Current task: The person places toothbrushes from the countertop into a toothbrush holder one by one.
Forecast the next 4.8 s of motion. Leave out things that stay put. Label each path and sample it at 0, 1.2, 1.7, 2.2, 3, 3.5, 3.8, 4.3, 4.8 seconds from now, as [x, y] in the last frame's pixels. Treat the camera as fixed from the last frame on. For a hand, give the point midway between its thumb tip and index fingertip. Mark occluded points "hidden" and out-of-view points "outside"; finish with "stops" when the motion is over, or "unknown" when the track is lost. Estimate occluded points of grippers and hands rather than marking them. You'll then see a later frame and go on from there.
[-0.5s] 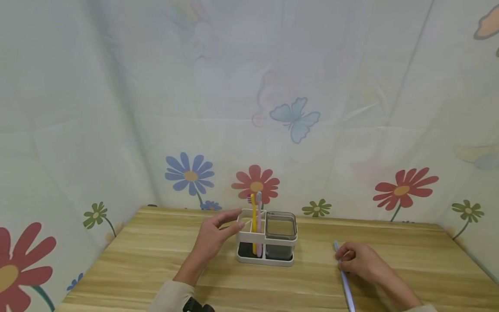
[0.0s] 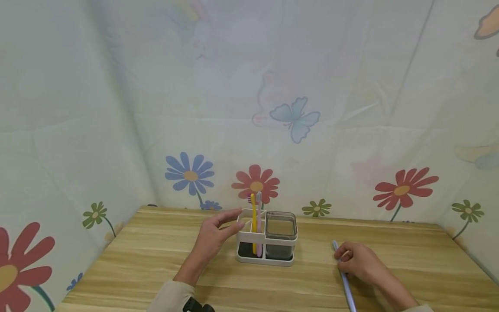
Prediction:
light blue toothbrush: [344, 276] [346, 273] [345, 262] [344, 257] [334, 237] [316, 221] [305, 211] [285, 204] [276, 201]
right hand: [329, 259] [327, 254] [328, 242] [327, 237] [321, 218] [307, 203] [298, 197] [282, 189] [276, 185]

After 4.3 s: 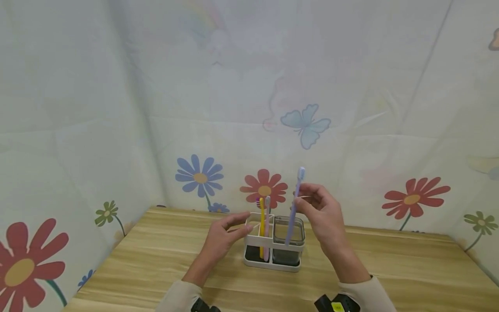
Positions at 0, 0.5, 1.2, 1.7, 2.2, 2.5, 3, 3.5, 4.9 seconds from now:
light blue toothbrush: [294, 208] [285, 205] [280, 208] [274, 217] [271, 222] [270, 225] stops
right hand: [291, 193] [285, 189] [280, 195] [274, 201] [269, 208] [267, 210] [266, 214] [267, 215] [271, 213]

